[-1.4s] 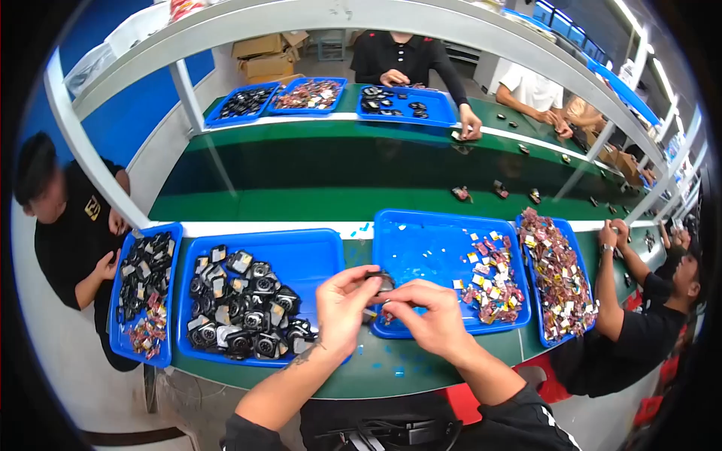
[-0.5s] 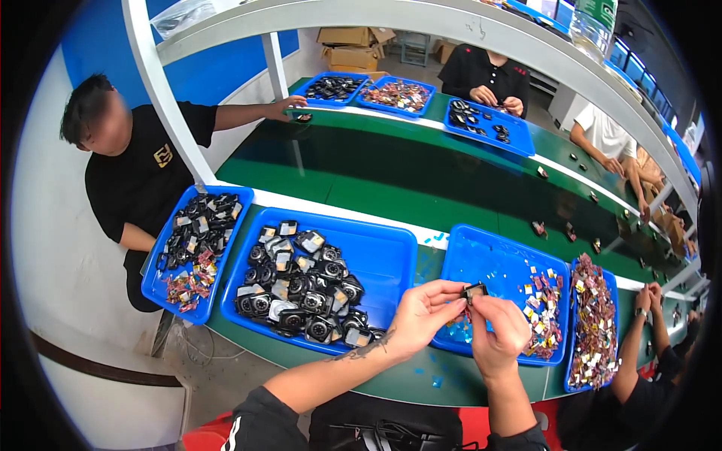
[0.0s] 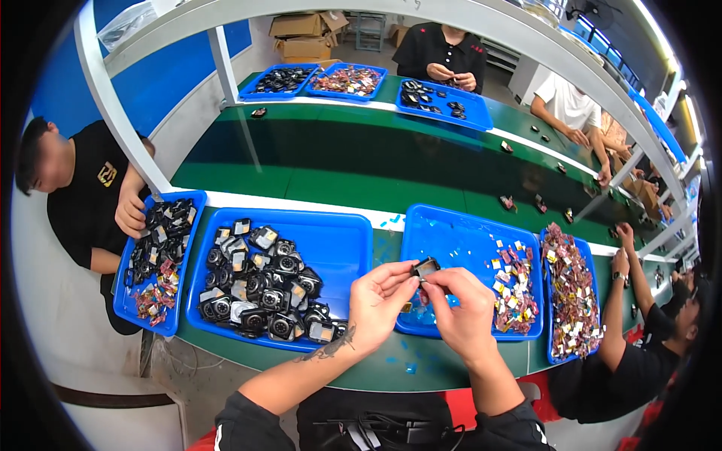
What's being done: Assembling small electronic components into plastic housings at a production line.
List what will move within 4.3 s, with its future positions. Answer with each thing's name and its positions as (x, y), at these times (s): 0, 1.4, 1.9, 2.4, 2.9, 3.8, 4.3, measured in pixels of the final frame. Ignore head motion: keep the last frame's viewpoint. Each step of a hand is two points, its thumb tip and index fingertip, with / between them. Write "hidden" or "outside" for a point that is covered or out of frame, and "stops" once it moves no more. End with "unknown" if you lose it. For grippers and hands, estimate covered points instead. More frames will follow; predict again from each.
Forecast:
black plastic housing: (426, 268) (435, 270) (437, 286) (440, 291) (445, 285) (421, 287) (444, 192)
small wired circuit board with battery: (423, 293) (438, 293) (438, 305) (442, 307) (443, 309) (420, 308) (435, 189)
left hand: (414, 282)/(414, 261) (414, 282)/(407, 245) (416, 304)/(432, 291) (422, 305)/(430, 299) (423, 306)/(433, 284) (426, 299)/(419, 255) (308, 306)/(299, 283)
right hand: (431, 286)/(434, 279) (431, 304)/(441, 290) (440, 298)/(444, 300) (453, 294)/(454, 287) (438, 302)/(452, 286) (432, 298)/(447, 275) (437, 198)/(451, 182)

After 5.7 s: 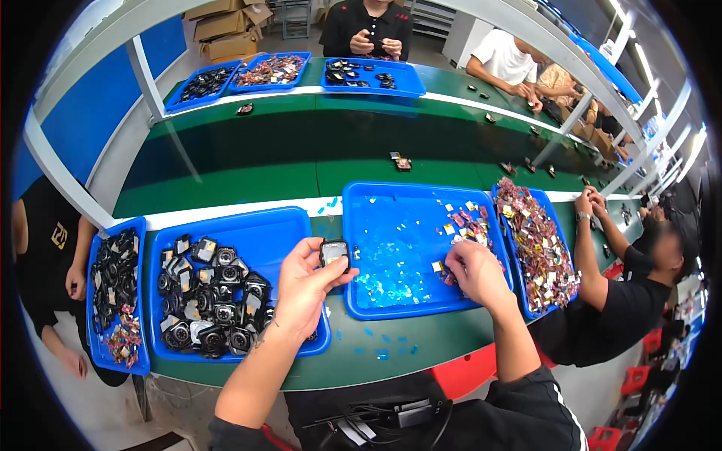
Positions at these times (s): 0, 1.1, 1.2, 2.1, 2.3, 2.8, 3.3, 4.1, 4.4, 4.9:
black plastic housing: (334, 255) (362, 271) (361, 266) (355, 271) (356, 273) (361, 267) (366, 274) (374, 258) (360, 260) (374, 258)
small wired circuit board with battery: (447, 272) (394, 275) (389, 290) (384, 289) (384, 292) (388, 285) (389, 290) (411, 299) (390, 287) (382, 269)
left hand: (342, 257)/(337, 249) (385, 296)/(385, 290) (383, 290)/(383, 284) (376, 293)/(375, 284) (382, 294)/(379, 287) (375, 285)/(380, 277) (384, 291)/(384, 285) (380, 274)/(381, 253) (367, 272)/(350, 244) (367, 271)/(365, 247)
right hand: (449, 267)/(455, 262) (391, 289)/(398, 263) (405, 284)/(409, 263) (408, 252)/(408, 241) (401, 279)/(397, 269) (396, 284)/(395, 280) (395, 287)/(394, 282) (423, 292)/(421, 282) (403, 284)/(404, 274) (384, 275)/(380, 264)

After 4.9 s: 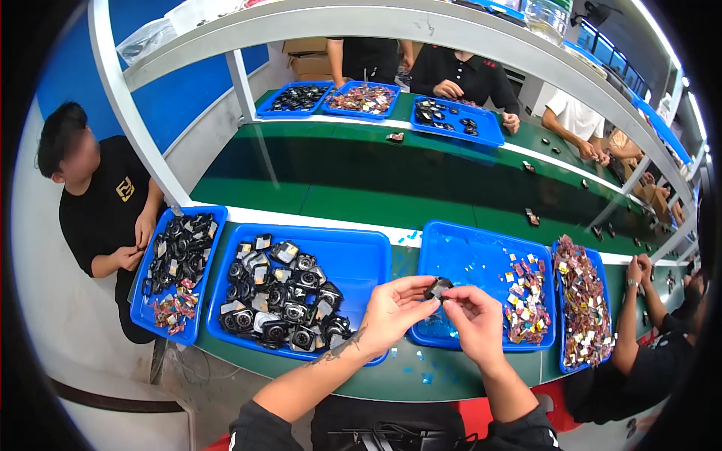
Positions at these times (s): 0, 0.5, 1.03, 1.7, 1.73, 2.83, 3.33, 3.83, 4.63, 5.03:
black plastic housing: (440, 289) (443, 292) (443, 295) (437, 294) (436, 294) (432, 305) (436, 291) (439, 293) (452, 293) (465, 220)
small wired circuit board with battery: (444, 300) (441, 307) (442, 317) (440, 320) (442, 317) (438, 323) (437, 303) (440, 302) (457, 299) (452, 218)
left hand: (433, 299)/(434, 278) (431, 311)/(439, 283) (433, 310)/(442, 284) (423, 304)/(441, 283) (426, 306)/(445, 288) (432, 317)/(439, 308) (433, 312)/(440, 288) (434, 311)/(442, 288) (447, 305)/(453, 279) (387, 322)/(388, 303)
right hand: (445, 305)/(443, 294) (447, 305)/(449, 297) (446, 306)/(455, 303) (450, 308)/(454, 298) (451, 307)/(454, 299) (456, 309)/(455, 313) (448, 306)/(462, 291) (443, 309)/(459, 283) (453, 304)/(465, 285) (467, 227)/(471, 213)

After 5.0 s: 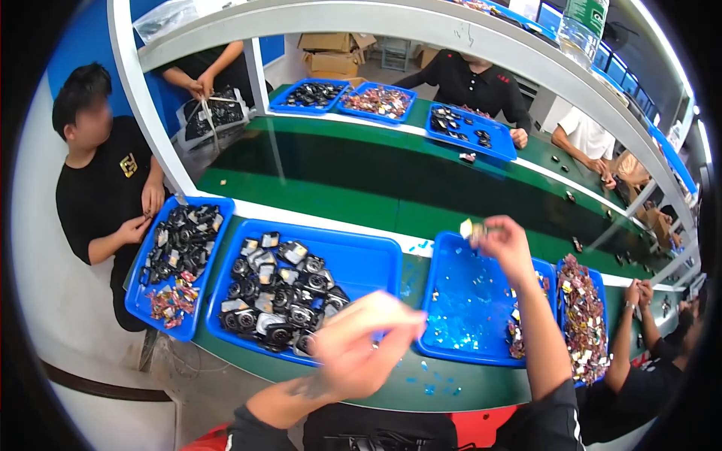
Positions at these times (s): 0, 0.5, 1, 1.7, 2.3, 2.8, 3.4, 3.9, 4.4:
black plastic housing: (483, 233) hidden hidden (523, 233) stops
small wired circuit board with battery: (469, 230) hidden hidden (540, 240) stops
black plastic housing: hidden hidden hidden (394, 309) (509, 356) (500, 357) (476, 361) (447, 345) (498, 299)
right hand: (484, 241)/(489, 227) (464, 217)/(469, 206) (357, 267)/(343, 247) (412, 304)/(398, 300) (525, 355)/(513, 350) (516, 358)/(503, 352) (487, 368)/(479, 356) (466, 354)/(466, 335) (551, 292)/(552, 285)

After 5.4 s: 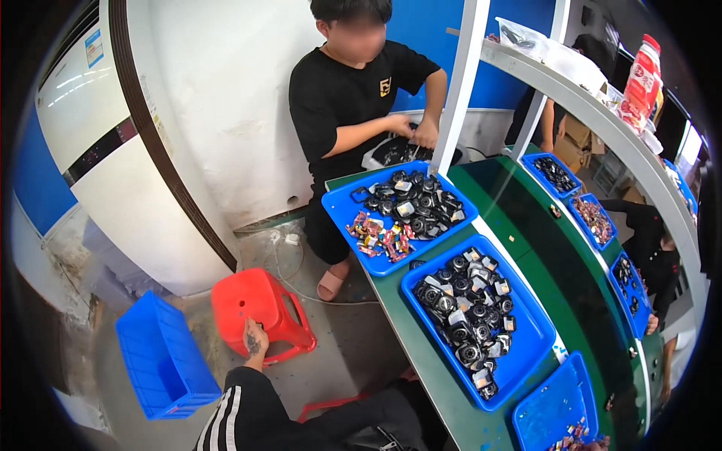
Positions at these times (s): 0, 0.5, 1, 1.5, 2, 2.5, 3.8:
black plastic housing: hidden hidden hidden (573, 407) (586, 412) (565, 409) (552, 376)
small wired circuit board with battery: hidden hidden hidden hidden hidden (556, 443) (548, 417)
left hand: (257, 325)/(254, 321) (256, 325)/(252, 325) (342, 339)/(351, 327) (553, 441)/(563, 427) (569, 442)/(568, 435) (552, 437)/(553, 428) (552, 386)/(565, 359)
right hand: (584, 450)/(590, 446) (591, 442)/(599, 438) (597, 435)/(597, 437) (589, 446)/(590, 445) (581, 440)/(580, 439) (567, 431)/(562, 433) (557, 414)/(559, 406)

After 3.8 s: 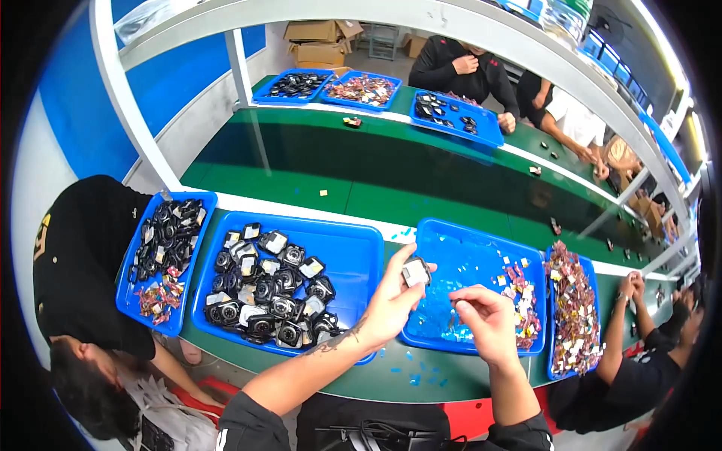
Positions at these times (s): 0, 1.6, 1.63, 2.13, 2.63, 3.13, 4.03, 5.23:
black plastic housing: (415, 273) (420, 289) (420, 288) (413, 285) (447, 285) (446, 292) (455, 305) (435, 291)
small wired circuit board with battery: (455, 312) (443, 347) (442, 347) (448, 334) (446, 321) (445, 308) (444, 329) (434, 312)
left hand: (425, 283)/(416, 244) (427, 303)/(440, 294) (427, 305)/(439, 295) (431, 280)/(439, 271) (441, 287)/(450, 275) (440, 302)/(450, 280) (440, 314)/(455, 292) (434, 290)/(428, 267)
right hand: (462, 301)/(456, 293) (447, 339)/(450, 332) (443, 343)/(447, 338) (453, 329)/(456, 324) (474, 311)/(475, 305) (453, 308)/(458, 304) (452, 308)/(475, 304) (439, 320)/(447, 312)

